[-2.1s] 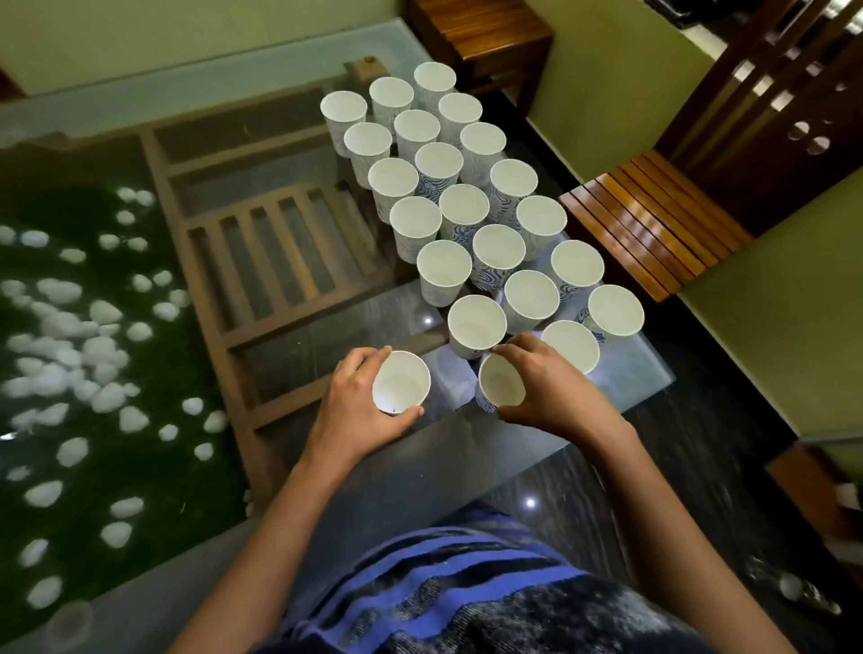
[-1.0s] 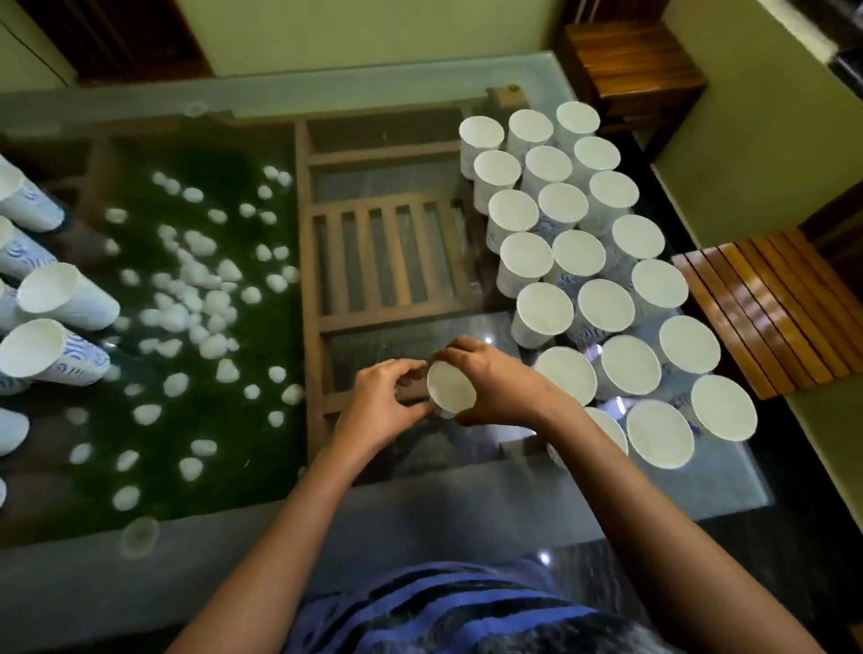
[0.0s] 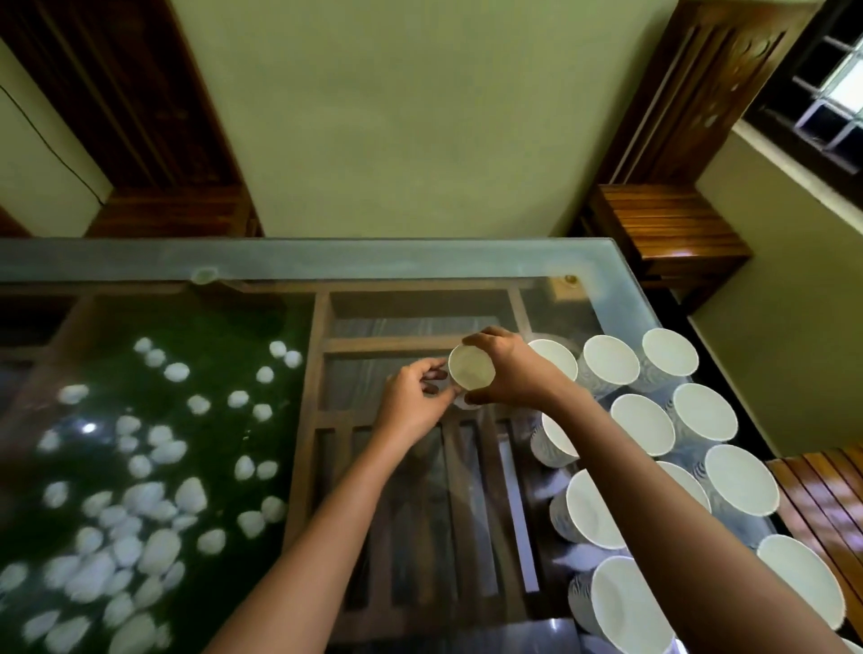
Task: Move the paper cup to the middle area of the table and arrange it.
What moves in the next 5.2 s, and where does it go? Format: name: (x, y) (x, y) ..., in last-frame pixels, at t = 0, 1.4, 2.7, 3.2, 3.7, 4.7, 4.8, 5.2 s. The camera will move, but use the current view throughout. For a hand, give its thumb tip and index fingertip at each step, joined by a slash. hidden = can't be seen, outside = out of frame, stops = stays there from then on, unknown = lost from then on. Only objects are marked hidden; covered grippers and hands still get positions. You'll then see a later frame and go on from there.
white paper cup with blue pattern: hidden outside (435, 451) (502, 434) stops
white paper cup with blue pattern: hidden outside (509, 479) (516, 525) (502, 529) hidden hidden hidden
left hand: (459, 387)/(446, 358) outside (452, 494)/(429, 421) (528, 472)/(498, 404) (461, 490)/(445, 452) outside outside outside
right hand: (466, 401)/(463, 337) outside (483, 539)/(497, 460) (509, 581)/(510, 493) (484, 596)/(495, 500) outside outside outside

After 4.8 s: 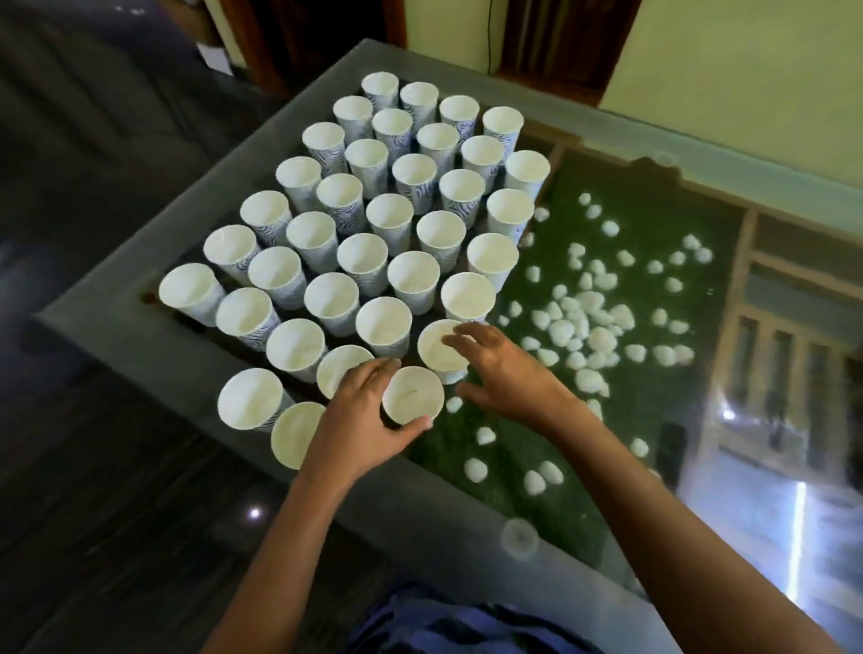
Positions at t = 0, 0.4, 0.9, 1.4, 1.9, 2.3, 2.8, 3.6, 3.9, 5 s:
white paper cup with blue pattern: (413, 396) (420, 396) (474, 405) (697, 445) outside outside outside outside stops
white paper cup with blue pattern: (442, 348) (440, 352) (534, 389) (774, 479) outside outside outside stops
white paper cup with blue pattern: (297, 434) (297, 434) (297, 434) (297, 434) (297, 434) (297, 434) (297, 434) (297, 434) (297, 434) (340, 428)
white paper cup with blue pattern: (341, 369) (341, 369) (341, 369) (341, 369) (341, 369) (341, 369) (341, 369) (341, 369) (341, 369) (391, 398)
left hand: (426, 420)/(395, 361) (430, 421)/(416, 358) (494, 436)/(484, 369) (718, 485)/(718, 408) outside outside outside (652, 476)/(656, 444) (426, 419)/(422, 389) (342, 464)/(328, 395)
right hand: (454, 382)/(441, 330) (448, 375)/(415, 324) (530, 411)/(533, 349) (757, 508)/(794, 454) outside outside outside (688, 496)/(698, 446) (476, 440)/(476, 391) (378, 429)/(376, 356)

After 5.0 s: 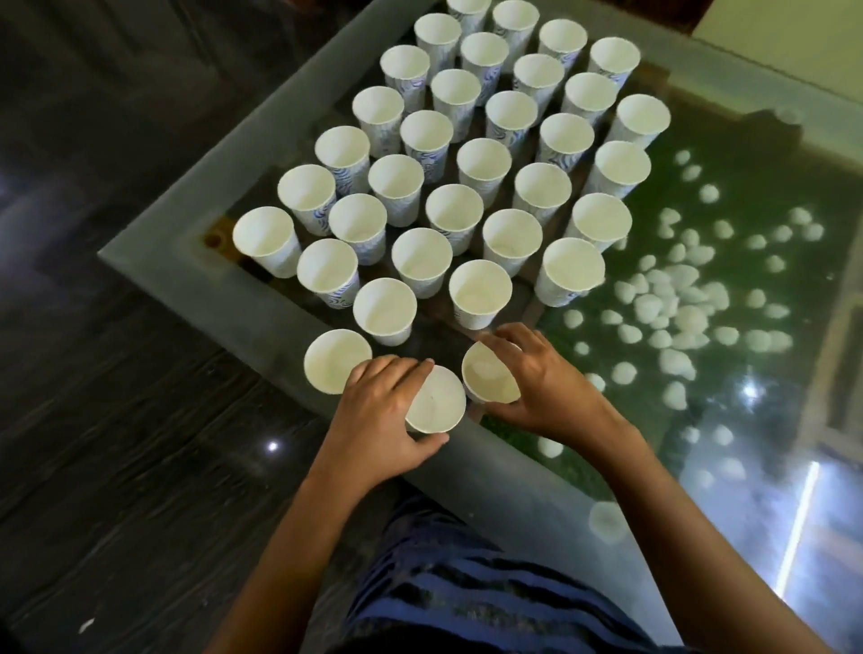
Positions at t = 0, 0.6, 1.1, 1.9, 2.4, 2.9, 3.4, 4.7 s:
white paper cup with blue pattern: (434, 401) (742, 472) outside outside outside hidden hidden hidden
white paper cup with blue pattern: (491, 373) (812, 530) outside outside outside hidden hidden hidden
white paper cup with blue pattern: (337, 361) (337, 361) (337, 361) (337, 361) (337, 361) (337, 361) (348, 360) (436, 374)
white paper cup with blue pattern: (386, 310) (386, 310) (386, 310) (386, 310) (386, 310) (386, 310) (386, 310) (506, 374)
left hand: (442, 440)/(424, 366) (735, 521)/(745, 430) outside outside outside (627, 478)/(625, 440) (369, 376)/(333, 318) (448, 409)/(439, 334)
right hand: (479, 406)/(477, 327) (779, 558)/(835, 495) outside outside outside (702, 509)/(714, 458) (403, 364)/(402, 310) (491, 406)/(516, 332)

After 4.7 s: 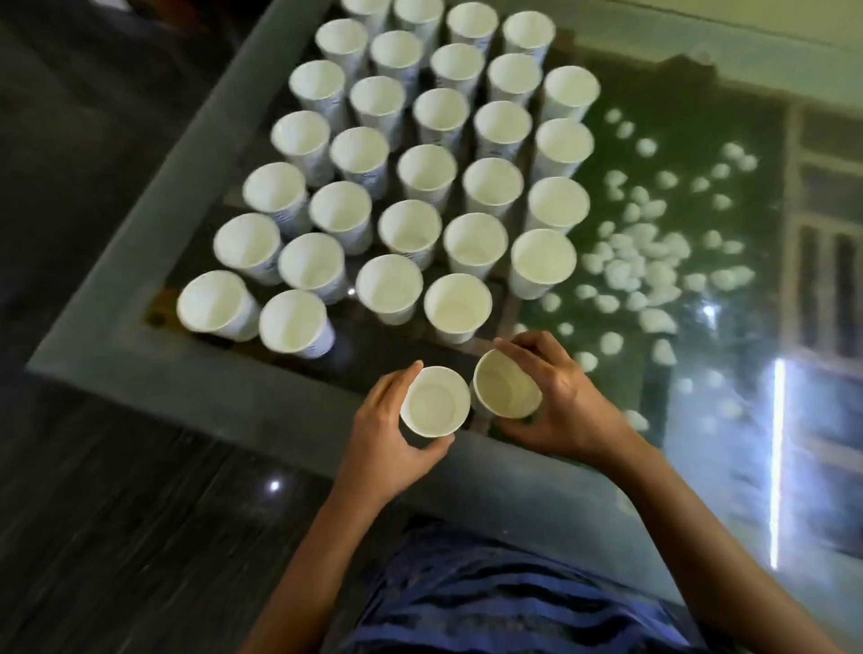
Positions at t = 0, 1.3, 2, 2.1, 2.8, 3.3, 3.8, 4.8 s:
white paper cup with blue pattern: (436, 402) outside outside stops
white paper cup with blue pattern: (506, 384) outside outside outside stops
white paper cup with blue pattern: (541, 262) hidden hidden hidden hidden (541, 267) (541, 275) (840, 245)
white paper cup with blue pattern: (556, 206) (556, 206) (556, 206) (556, 206) (556, 206) (550, 207) (560, 209) outside
left hand: (459, 439)/(429, 364) outside outside outside (611, 227)/(596, 198) (582, 268)/(547, 209) (571, 278)/(555, 211) outside
right hand: (501, 424)/(506, 342) outside outside outside (651, 210)/(645, 169) (564, 224)/(554, 166) (557, 233)/(562, 174) outside

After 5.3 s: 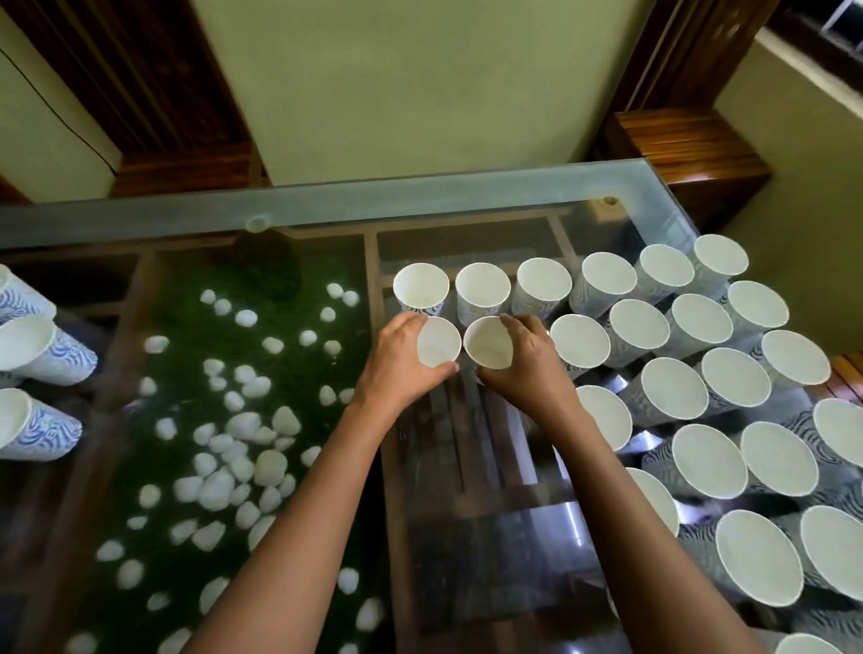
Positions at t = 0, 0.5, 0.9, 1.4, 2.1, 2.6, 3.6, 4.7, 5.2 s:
white paper cup with blue pattern: outside outside outside outside outside outside (337, 527) (445, 425) (447, 428)
white paper cup with blue pattern: outside outside outside outside outside outside (414, 485) (511, 429) (517, 432)
left hand: (456, 365)/(427, 318) (431, 375)/(399, 328) (179, 557)/(163, 514) outside outside outside (345, 587)/(309, 496) (467, 464)/(427, 395) (252, 595)/(229, 526)
right hand: (479, 369)/(499, 319) (475, 378)/(491, 325) (231, 531)/(237, 466) outside outside outside (382, 536)/(418, 469) (496, 461)/(520, 400) (280, 584)/(301, 506)

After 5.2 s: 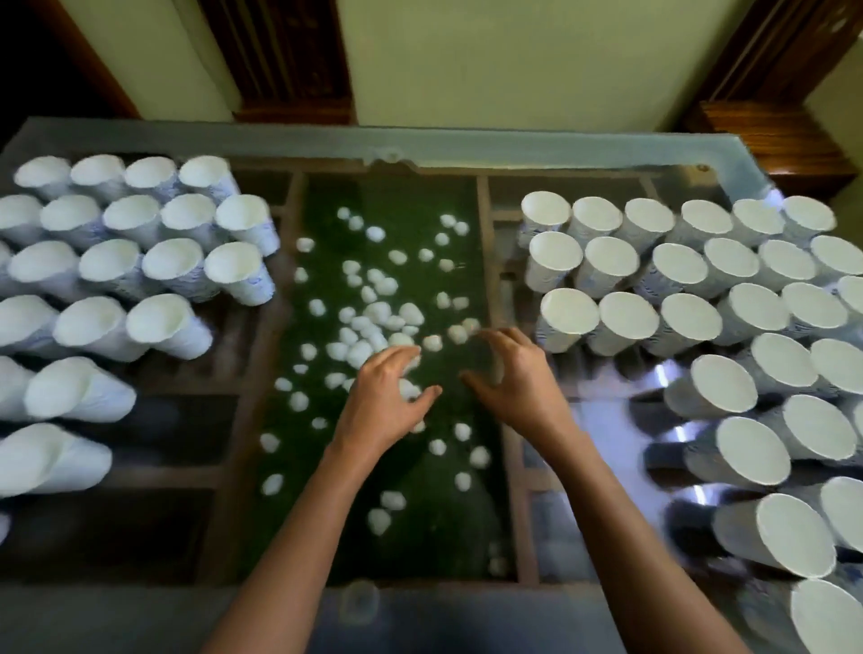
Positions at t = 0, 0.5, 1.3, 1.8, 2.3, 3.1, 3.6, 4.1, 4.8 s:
white paper cup with blue pattern: outside outside outside outside (229, 454) (571, 391) (592, 380) (592, 382) hidden
white paper cup with blue pattern: (50, 460) (50, 460) (48, 461) (73, 459) (303, 427) (646, 399) (651, 390) (667, 385) hidden
left hand: (437, 385)/(417, 342) (30, 504)/(1, 469) outside outside (260, 478)/(221, 420) (587, 418)/(556, 358) (606, 409)/(577, 348) (542, 391)/(517, 343) (134, 345)/(107, 314)
right hand: (461, 376)/(473, 332) (97, 474)/(107, 415) outside/(21, 428) (16, 512)/(61, 427) (275, 471)/(320, 394) (623, 416)/(662, 373) (626, 409)/(667, 366) (584, 400)/(610, 361) (180, 343)/(190, 296)

